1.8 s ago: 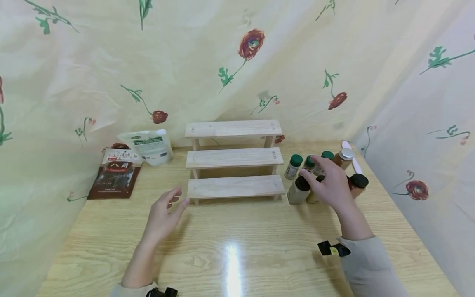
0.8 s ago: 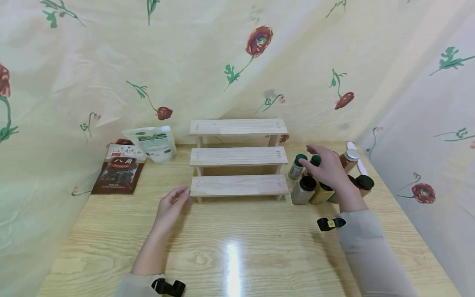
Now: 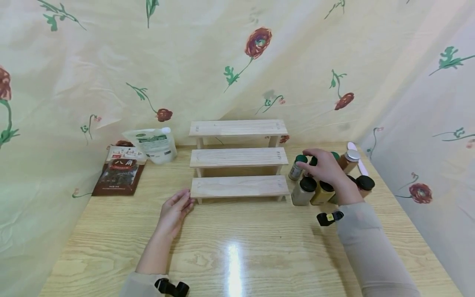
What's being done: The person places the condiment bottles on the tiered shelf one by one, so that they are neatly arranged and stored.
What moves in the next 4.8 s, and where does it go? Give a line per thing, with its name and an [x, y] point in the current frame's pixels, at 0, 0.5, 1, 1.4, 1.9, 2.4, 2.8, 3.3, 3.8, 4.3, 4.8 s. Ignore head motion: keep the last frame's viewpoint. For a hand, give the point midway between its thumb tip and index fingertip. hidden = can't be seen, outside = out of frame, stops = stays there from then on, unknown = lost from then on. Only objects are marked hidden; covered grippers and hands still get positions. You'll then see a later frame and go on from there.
green-capped spice bottle with white label: [298, 168] [298, 168] [298, 166] [300, 159] [300, 150] [296, 142] [290, 139] [278, 132] [265, 127] [251, 121] [241, 118]
right hand: [308, 158] [307, 160] [308, 159] [309, 152] [309, 142] [306, 134] [299, 130] [287, 123] [273, 117] [259, 112] [248, 109]

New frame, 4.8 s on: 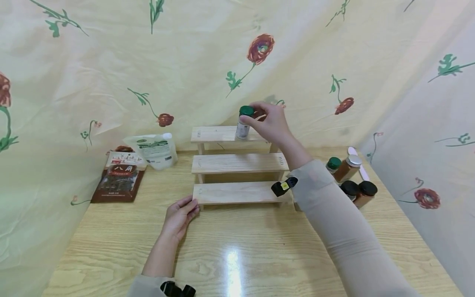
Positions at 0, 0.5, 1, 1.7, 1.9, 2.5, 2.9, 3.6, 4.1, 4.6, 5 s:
green-capped spice bottle with white label: [244, 123] [232, 119] [221, 120] [211, 120] stops
right hand: [251, 113] [237, 109] [225, 109] [214, 111] [215, 114] [218, 115] [227, 122] [247, 131] [263, 136] [280, 141] [296, 143]

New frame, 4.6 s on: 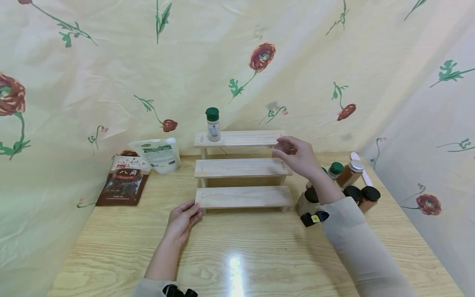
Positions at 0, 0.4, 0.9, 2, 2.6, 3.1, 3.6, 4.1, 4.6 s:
green-capped bottle of red spice: [311, 183] [311, 183] [311, 183] [311, 183] [318, 178] [316, 178] [316, 165] [316, 155] [309, 146]
right hand: [281, 146] [297, 148] [311, 153] [327, 167] [325, 172] [323, 171] [326, 157] [326, 145] [319, 136]

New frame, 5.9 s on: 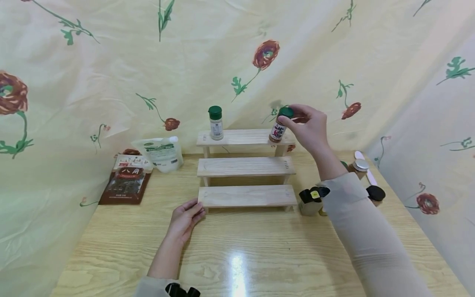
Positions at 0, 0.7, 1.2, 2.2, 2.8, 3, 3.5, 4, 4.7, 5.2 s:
green-capped bottle of red spice: [281, 125] [261, 122] [249, 122] [245, 122] stops
right hand: [291, 112] [270, 109] [257, 109] [263, 120] [278, 133] [286, 136] [304, 143] [321, 147] [342, 149] [348, 158]

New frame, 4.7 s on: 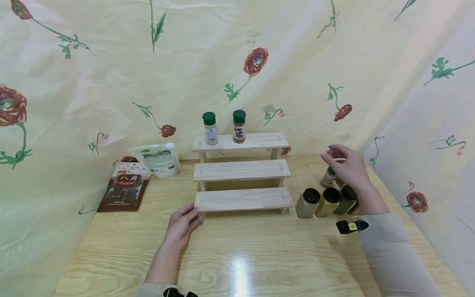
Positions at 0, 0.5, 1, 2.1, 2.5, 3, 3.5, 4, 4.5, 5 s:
green-capped bottle of gray-brown spice: [329, 177] [329, 177] [332, 175] [323, 169] [320, 159] [316, 144] [308, 132] [298, 127] [282, 125] [270, 124]
right hand: [333, 150] [340, 159] [339, 166] [330, 163] [329, 151] [326, 134] [318, 121] [306, 116] [289, 114] [276, 113]

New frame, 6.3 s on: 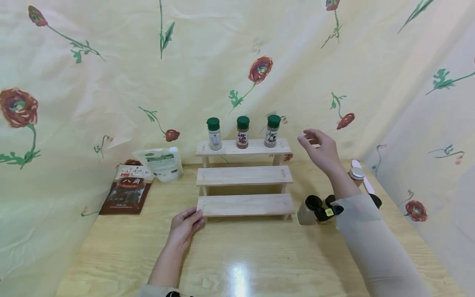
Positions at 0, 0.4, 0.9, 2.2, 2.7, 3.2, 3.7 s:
right hand: [309, 134] [324, 140] [333, 148] [360, 165] [362, 173] stops

